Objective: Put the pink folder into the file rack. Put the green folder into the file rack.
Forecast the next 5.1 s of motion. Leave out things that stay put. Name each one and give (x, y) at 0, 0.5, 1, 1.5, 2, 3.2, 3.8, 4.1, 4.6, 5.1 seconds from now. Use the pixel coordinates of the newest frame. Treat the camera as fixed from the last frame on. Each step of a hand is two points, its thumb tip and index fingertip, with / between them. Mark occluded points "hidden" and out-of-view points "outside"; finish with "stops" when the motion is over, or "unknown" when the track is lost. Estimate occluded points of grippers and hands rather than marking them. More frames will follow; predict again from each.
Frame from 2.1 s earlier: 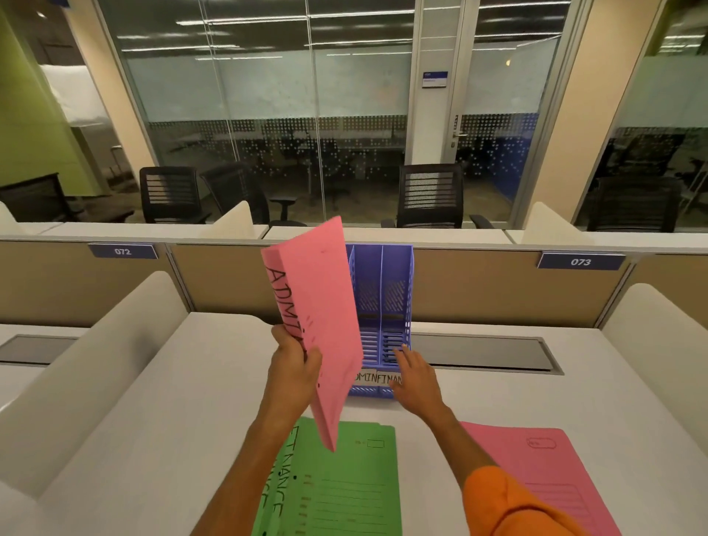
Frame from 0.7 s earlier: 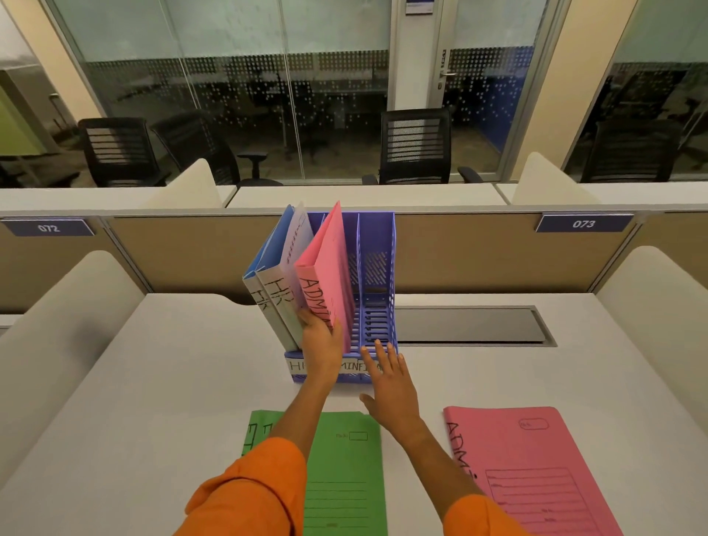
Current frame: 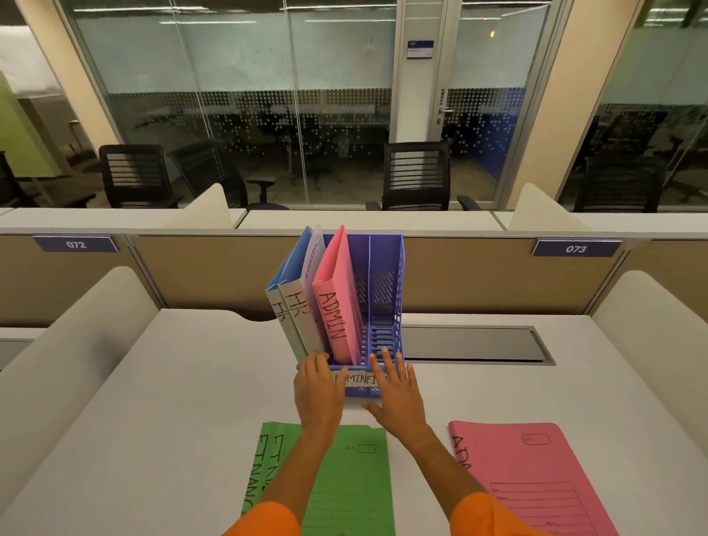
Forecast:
pink ADMIN folder: (529, 481) (529, 481) (529, 481) (529, 481) outside (462, 408) (354, 333) (336, 292) (327, 251) (350, 261)
left hand: (344, 374)/(326, 360) (350, 404)/(327, 374) (454, 465)/(435, 425) (486, 527)/(456, 504) outside/(500, 530) (446, 432)/(432, 412) (340, 372)/(323, 348) (323, 338)/(308, 324) (333, 295)/(319, 283) (359, 309)/(345, 301)
right hand: (360, 399)/(374, 352) (381, 421)/(401, 374) (498, 494)/(530, 453) outside/(568, 534) outside (508, 448)/(496, 459) (421, 371)/(398, 379) (385, 363)/(388, 352) (373, 385)/(379, 351) (373, 387)/(379, 353)

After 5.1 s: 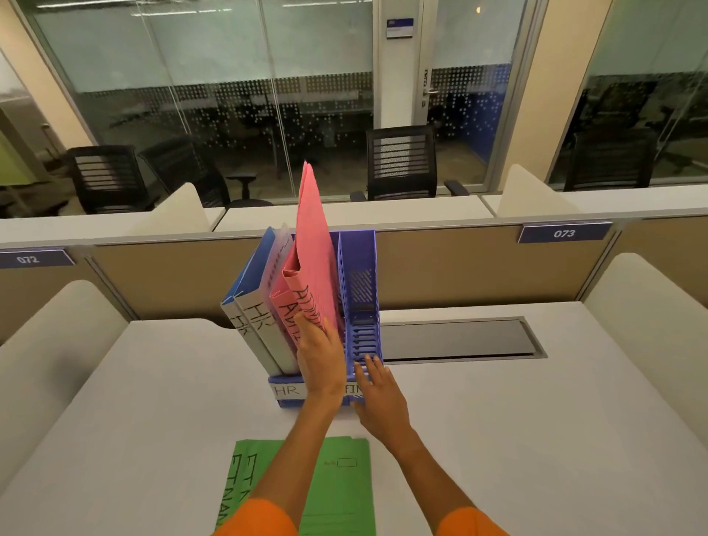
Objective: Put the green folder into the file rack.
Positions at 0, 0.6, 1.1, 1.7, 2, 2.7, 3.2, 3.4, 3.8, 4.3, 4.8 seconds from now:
pink ADMIN folder: (314, 265) (320, 292) (313, 302) (306, 305) stops
green FINANCE folder: (326, 492) (326, 492) (326, 492) (326, 492) (326, 492) outside outside outside (360, 514) (317, 430) (309, 263)
left hand: (325, 319)/(310, 310) (329, 339)/(322, 345) (331, 369)/(320, 377) (304, 471)/(294, 448) (271, 530)/(262, 503) outside outside/(252, 529) outside/(264, 516) outside/(302, 515) (294, 456)/(286, 468) (306, 295)/(310, 295)
right hand: (351, 398)/(356, 360) (351, 400)/(356, 359) (352, 403)/(357, 360) (322, 459)/(335, 406) (305, 525)/(325, 464) outside/(331, 527) outside/(383, 509) (383, 510)/(405, 511) (414, 468)/(400, 477) (402, 395)/(401, 386) (362, 394)/(370, 354)

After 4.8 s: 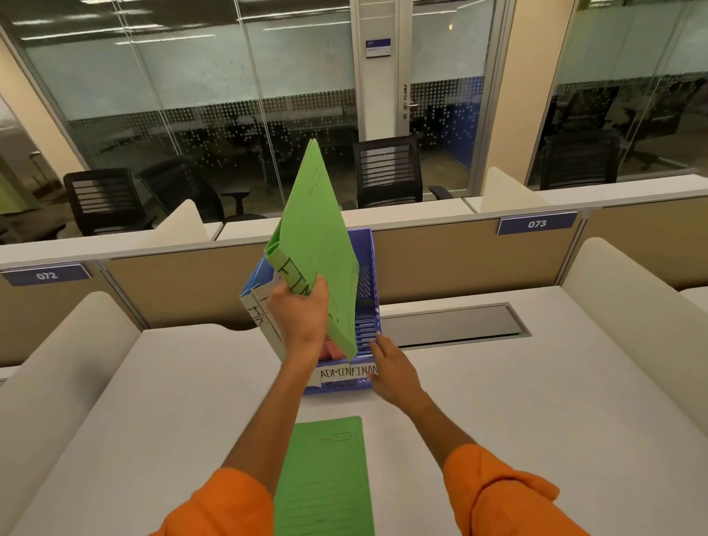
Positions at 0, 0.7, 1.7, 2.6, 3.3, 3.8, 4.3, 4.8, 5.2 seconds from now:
green FINANCE folder: (319, 252) (345, 281) (337, 292) stops
green FINANCE folder: (323, 481) (323, 481) (323, 481) (323, 481) (329, 511) (369, 456) (381, 413) (331, 293) (331, 238)
left hand: (319, 277)/(322, 276) (348, 304)/(352, 305) (350, 387)/(337, 369) (265, 527)/(242, 508) (274, 496)/(263, 484) (318, 466)/(310, 449) (349, 443)/(349, 421) (334, 337)/(322, 324) (342, 279)/(326, 262)
right hand: (368, 371)/(373, 336) (366, 385)/(371, 347) (356, 390)/(371, 347) (324, 535)/(344, 481) (331, 513)/(355, 473) (401, 434)/(392, 447) (415, 381)/(404, 385) (387, 391)/(392, 358) (376, 386)/(374, 348)

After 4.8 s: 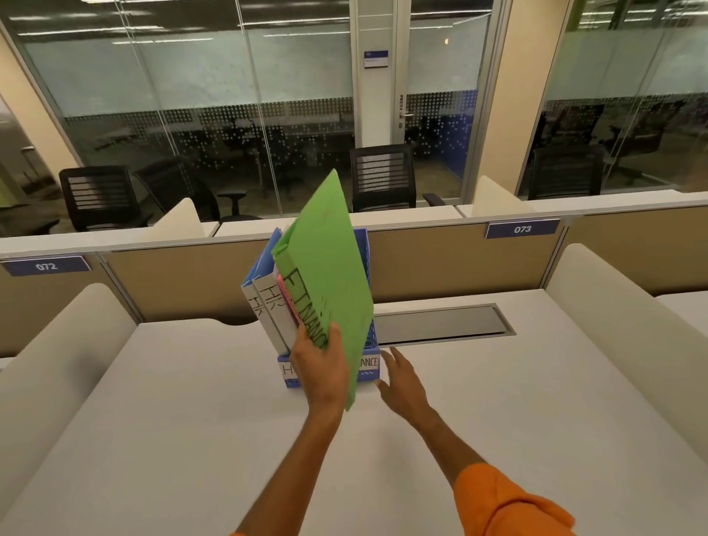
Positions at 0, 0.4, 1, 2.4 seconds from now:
green FINANCE folder: (329, 285) (332, 233) (349, 247) (349, 284)
left hand: (332, 322)/(321, 311) (340, 271)/(325, 255) (352, 279)/(345, 274) (349, 355)/(340, 344)
right hand: (379, 380)/(384, 349) (368, 376)/(368, 340) (363, 385)/(366, 346) (359, 387)/(367, 346)

